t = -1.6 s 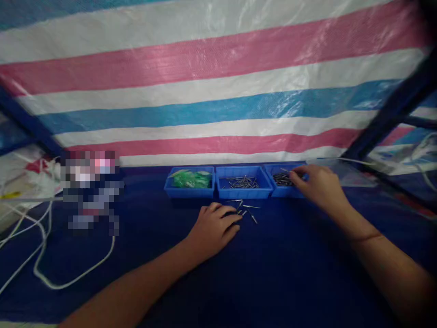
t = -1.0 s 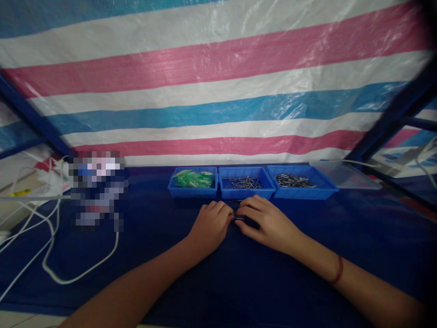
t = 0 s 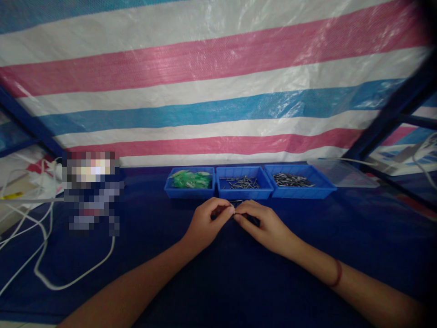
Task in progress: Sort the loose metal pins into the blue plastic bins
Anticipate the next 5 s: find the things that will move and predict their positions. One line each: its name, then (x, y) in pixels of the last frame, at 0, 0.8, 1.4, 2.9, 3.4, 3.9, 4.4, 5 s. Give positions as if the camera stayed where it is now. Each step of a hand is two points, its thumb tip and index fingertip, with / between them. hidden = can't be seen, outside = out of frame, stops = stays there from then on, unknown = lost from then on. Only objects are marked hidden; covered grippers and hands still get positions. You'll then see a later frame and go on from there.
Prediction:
thin metal pin: hidden hidden (235, 222) (236, 212) (252, 197) hidden hidden hidden
left hand: (232, 211)/(232, 211) (236, 217)/(236, 214) (231, 219)/(231, 222) (231, 213)/(231, 203) (240, 223)/(241, 205) (246, 238)/(249, 222) (237, 226)/(241, 214) (236, 225)/(240, 221)
right hand: (237, 217)/(234, 222) (244, 209)/(243, 211) unknown

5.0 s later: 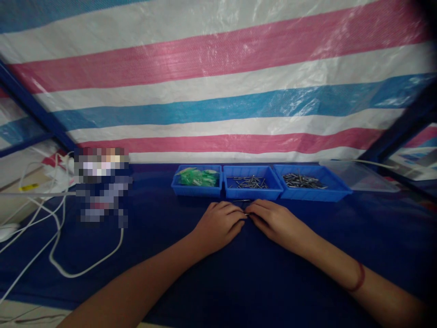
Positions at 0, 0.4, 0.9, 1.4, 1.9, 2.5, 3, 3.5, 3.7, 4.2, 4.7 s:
thin metal pin: (244, 210) (243, 211) (246, 209) (248, 209) (277, 172) hidden hidden hidden hidden hidden hidden
thin metal pin: (259, 207) (259, 207) (259, 207) (259, 207) (259, 207) (259, 207) (249, 217) (245, 216) (245, 214) (246, 208) (318, 162)
left hand: (244, 224)/(248, 220) (241, 215)/(241, 214) (243, 213)/(248, 215) (245, 215)/(246, 217) (245, 218)/(247, 213) (252, 235)/(260, 224) (248, 224)/(247, 225) (247, 216)/(241, 209) (246, 214)/(243, 215) (243, 214)/(242, 212) (249, 230)/(255, 217)
right hand: (252, 217)/(245, 218) (250, 214)/(243, 213) (252, 210)/(249, 209) (254, 210)/(251, 211) (289, 180)/(287, 184) (273, 198)/(271, 201) (255, 224)/(256, 232) (248, 221)/(246, 227) (246, 220)/(244, 226) (250, 213)/(249, 214) (325, 165)/(324, 171)

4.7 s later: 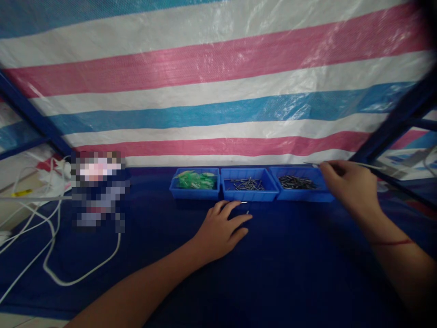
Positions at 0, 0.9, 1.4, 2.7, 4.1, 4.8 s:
thin metal pin: (242, 202) (243, 209) (244, 212) (242, 213) hidden hidden
thin metal pin: (255, 228) (255, 228) (255, 228) (255, 228) (241, 223) (240, 218)
left hand: (247, 232)/(253, 219) (244, 230)/(247, 218) (245, 230)/(246, 219) (239, 212)/(240, 212) (240, 225)/(242, 227) (240, 215)/(239, 217)
right hand: (319, 168)/(317, 173) (251, 215)/(245, 206) (252, 215)/(250, 217) (245, 218)/(242, 220) (247, 219)/(244, 223) (239, 224)/(238, 228)

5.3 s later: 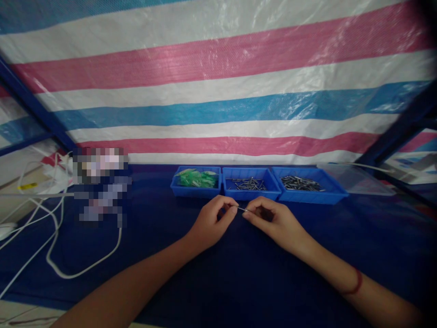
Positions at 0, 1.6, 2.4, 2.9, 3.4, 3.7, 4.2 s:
blue plastic bin: (196, 182) (196, 182) (196, 182) (199, 182) (191, 209) (194, 236) (237, 238)
pile of green plastic packets: (197, 179) (197, 179) (197, 179) (204, 178) (191, 206) (192, 234) (227, 230)
left hand: (235, 210)/(237, 210) (240, 223)/(246, 220) (249, 253)/(238, 250) (209, 190)/(205, 187) (190, 227)/(188, 224) (188, 260)/(188, 220) (221, 263)/(210, 208)
right hand: (245, 215)/(247, 216) (310, 172)/(310, 174) (245, 228)/(248, 234) (245, 229)/(247, 232) (236, 243)/(232, 208) (224, 268)/(221, 211) (260, 260)/(259, 207)

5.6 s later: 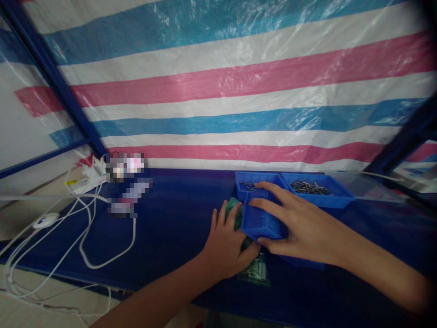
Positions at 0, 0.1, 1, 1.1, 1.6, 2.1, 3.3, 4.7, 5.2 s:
blue plastic bin: (280, 228) (289, 226) (310, 218) (284, 209) (194, 189) (213, 182) stops
blue plastic bin: (260, 184) (260, 184) (260, 184) (260, 184) (260, 184) (260, 184) (260, 184) hidden (275, 200)
pile of green plastic packets: (249, 248) (268, 229) (268, 229) (268, 229) (268, 229) (268, 229) (261, 221) (266, 238) (266, 238)
small heap of metal pins: (253, 187) (253, 187) (253, 187) (253, 187) (253, 187) (253, 187) (253, 187) hidden (264, 213)
left hand: (258, 246)/(256, 219) (262, 276)/(256, 224) (278, 253)/(281, 239) (257, 242)/(260, 237) (187, 198)/(195, 194) (204, 191)/(213, 187) (261, 243)/(259, 219) (270, 248)/(263, 213) (271, 261)/(262, 229)
right hand: (265, 239)/(250, 205) (272, 234)/(258, 201) (291, 251)/(322, 192) (288, 263)/(347, 179) (259, 270)/(242, 223) (260, 264)/(244, 222) (275, 230)/(268, 210) unknown

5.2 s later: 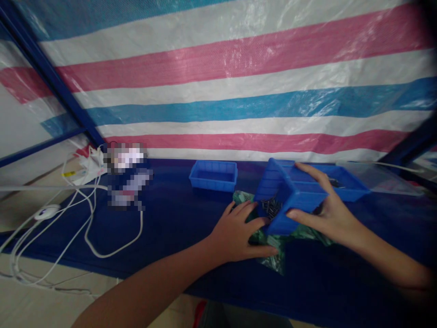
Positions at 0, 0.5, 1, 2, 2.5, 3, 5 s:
blue plastic bin: (288, 196) (276, 192) (261, 198) (274, 161) (267, 173) (263, 174) (263, 170)
blue plastic bin: (335, 182) (335, 182) (335, 182) (335, 182) (335, 182) (335, 182) (307, 185)
small heap of metal pins: (271, 208) (262, 209) (264, 210) (268, 213) stops
large heap of metal pins: (323, 179) (323, 179) (323, 179) (323, 179) (323, 179) (323, 179) (299, 192)
left hand: (277, 256)/(268, 224) (268, 241)/(262, 222) (268, 242)/(266, 218) (269, 241)/(272, 221) (250, 209)/(251, 191) (227, 183)/(231, 179) (274, 267)/(268, 208)
right hand: (286, 207)/(296, 166) (274, 206)/(270, 165) (260, 218)/(240, 176) (272, 170)/(280, 134) (278, 181)/(276, 164) (282, 184)/(272, 180) (327, 160)/(333, 167)

